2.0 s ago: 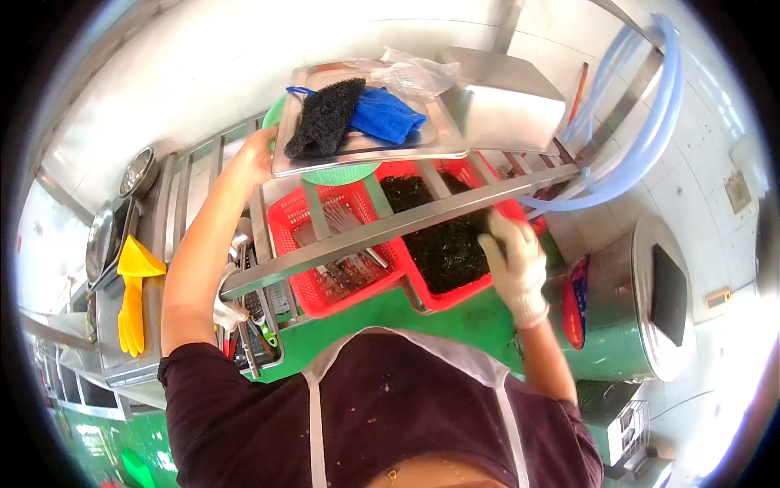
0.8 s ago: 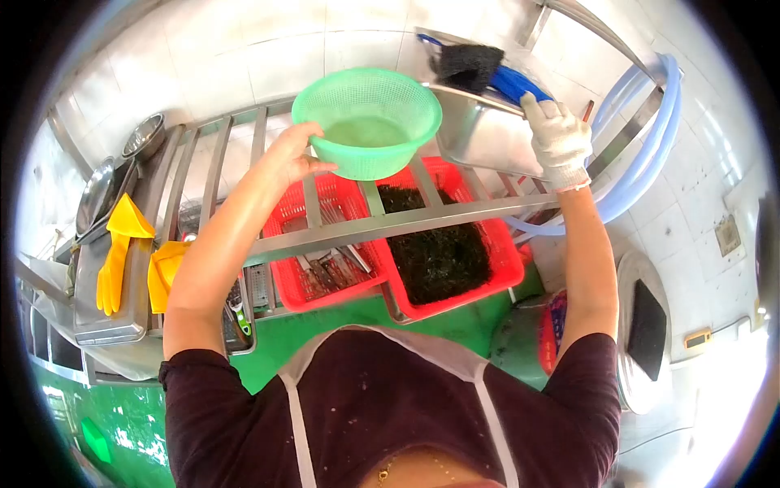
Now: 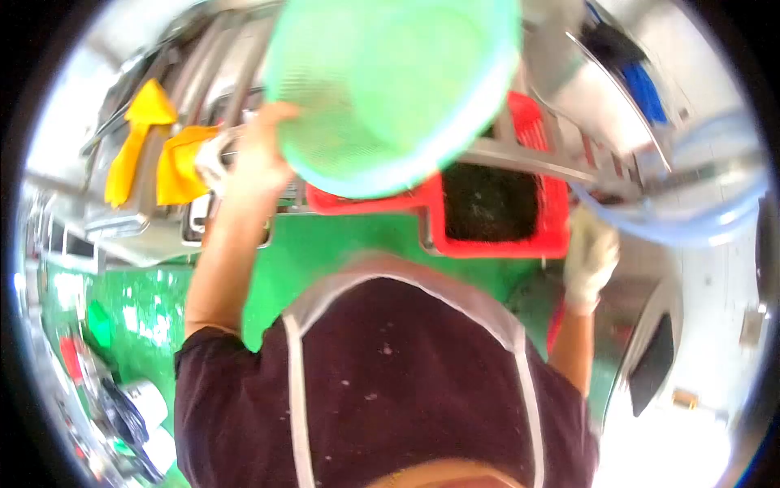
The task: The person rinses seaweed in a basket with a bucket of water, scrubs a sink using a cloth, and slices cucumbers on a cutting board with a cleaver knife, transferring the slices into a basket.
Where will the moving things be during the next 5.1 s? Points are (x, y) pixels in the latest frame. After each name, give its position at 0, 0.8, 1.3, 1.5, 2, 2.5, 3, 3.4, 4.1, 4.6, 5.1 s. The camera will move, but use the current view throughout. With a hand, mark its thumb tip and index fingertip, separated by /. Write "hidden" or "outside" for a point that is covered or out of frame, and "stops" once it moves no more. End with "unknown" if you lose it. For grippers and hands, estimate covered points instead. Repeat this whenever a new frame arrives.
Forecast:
green plastic colander: (392, 85) (740, 213) hidden hidden hidden hidden hidden hidden hidden hidden hidden
large red basket of seaweed: (494, 195) (494, 195) (494, 195) (494, 195) (494, 195) (494, 195) (535, 230) (540, 323) outside (262, 364) (135, 136)
left hand: (294, 105)/(316, 88) (626, 89)/(588, 23) (128, 201)/(167, 144) (136, 256)/(150, 223) (343, 419)/(366, 382) (447, 262)/(447, 246) (476, 182)/(476, 173) (486, 244)/(485, 220) outside (126, 106)/(179, 87) (211, 328)/(202, 318)
right hand: (575, 219)/(581, 209) (717, 369)/(740, 366) unknown

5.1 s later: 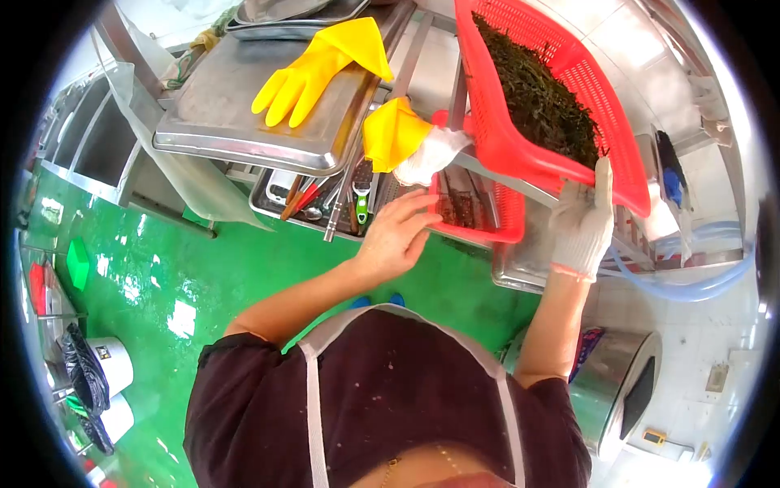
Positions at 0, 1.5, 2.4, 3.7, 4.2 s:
large red basket of seaweed: (548, 100) (594, 127) stops
yellow rubber glove: (319, 68) (479, 112) (738, 167) (727, 145) (727, 145)
yellow rubber glove: (392, 132) (502, 307) (518, 317) hidden (720, 176)
white cotton glove: (431, 155) (433, 303) (532, 244) (525, 144) (479, 177)
left hand: (423, 233)/(437, 218) (466, 263)/(473, 227) (542, 219)/(561, 200) (543, 61)/(544, 61) (483, 91)/(492, 100)
right hand: (606, 168)/(605, 164) (566, 274)/(559, 186) (748, 157)/(749, 163) unknown

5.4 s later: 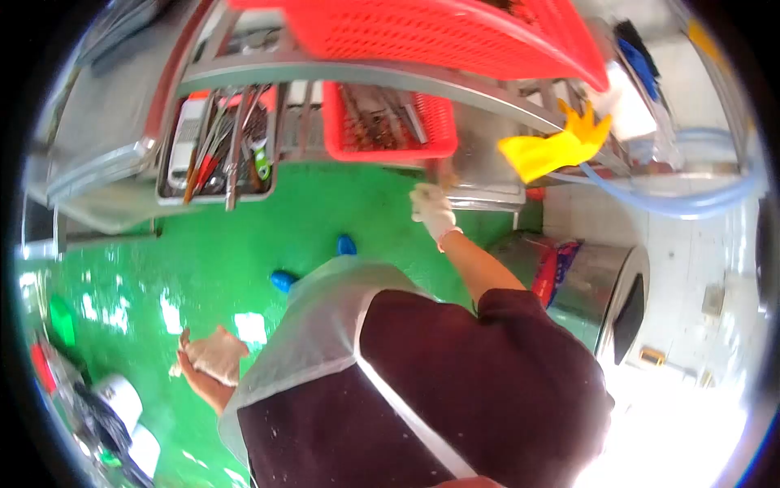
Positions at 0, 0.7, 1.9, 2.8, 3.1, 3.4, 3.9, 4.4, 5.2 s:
yellow rubber glove: (555, 146) (571, 164) hidden hidden hidden hidden hidden hidden hidden
white cotton glove: (217, 354) (262, 233) (230, 236) (104, 334) (86, 355) hidden (68, 100) hidden hidden
left hand: (177, 349)/(184, 326) (225, 203)/(246, 194) (182, 223)/(197, 202) (77, 330)/(84, 301) (90, 359)/(89, 346) (100, 363)/(99, 356) (121, 381)/(120, 381) (154, 379)/(157, 379) unknown
right hand: (415, 190)/(418, 187) (588, 228)/(581, 196) unknown

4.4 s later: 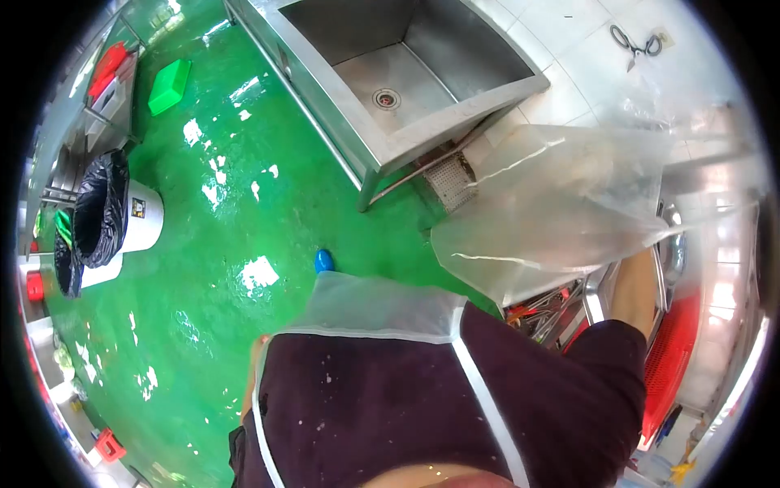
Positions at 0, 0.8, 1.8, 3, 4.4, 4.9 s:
green patterned cloth: (618, 150) (618, 150) (618, 150) (593, 97) (428, 135) (434, 118)
left hand: (270, 333)/(268, 332) (270, 69)/(274, 56) unknown
right hand: (625, 192)/(623, 196) outside unknown

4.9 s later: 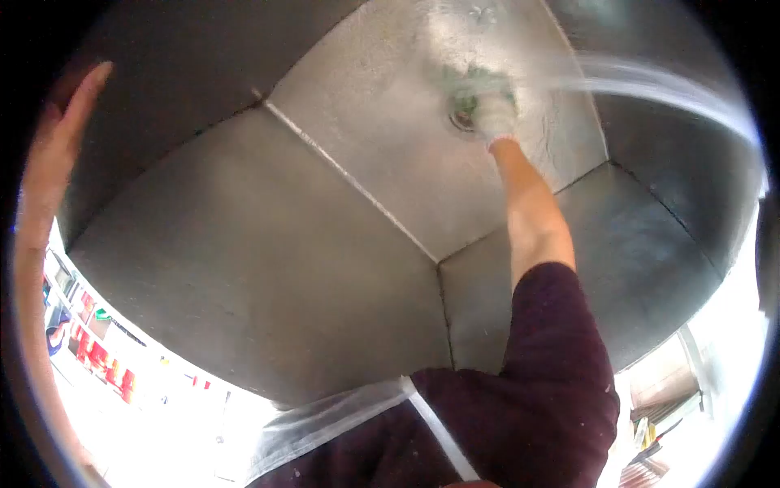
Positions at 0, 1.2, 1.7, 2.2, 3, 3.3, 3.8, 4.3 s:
green patterned cloth: (478, 90) (512, 192) (480, 107) (467, 106) (464, 102) (473, 123) (463, 96) (463, 106)
right hand: (487, 102)/(485, 91) (514, 192)/(514, 182) (483, 130)/(501, 112) (467, 118)/(467, 113) (459, 115)/(461, 105) (489, 126)/(500, 112) (466, 114)/(468, 115) (440, 147)/(451, 113)

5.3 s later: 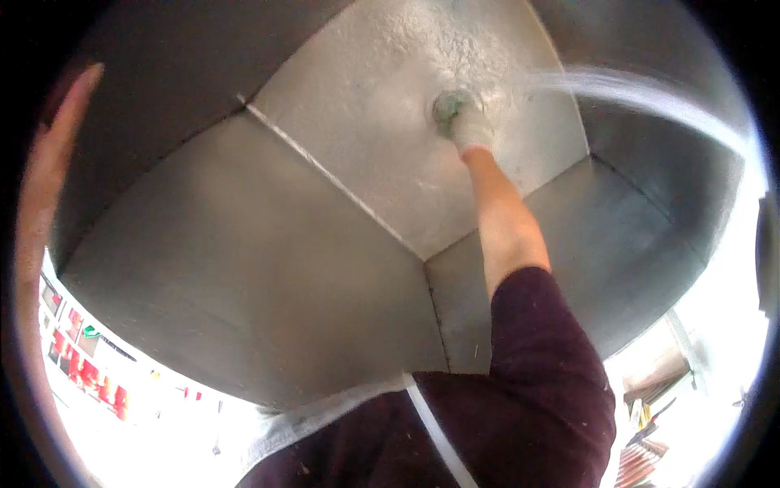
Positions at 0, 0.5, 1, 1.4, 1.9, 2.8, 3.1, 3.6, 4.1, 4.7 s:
right hand: (461, 117)/(464, 113) (457, 118)/(462, 111) (444, 109)/(452, 103) (459, 121)/(454, 120) (391, 247)/(394, 245) unknown

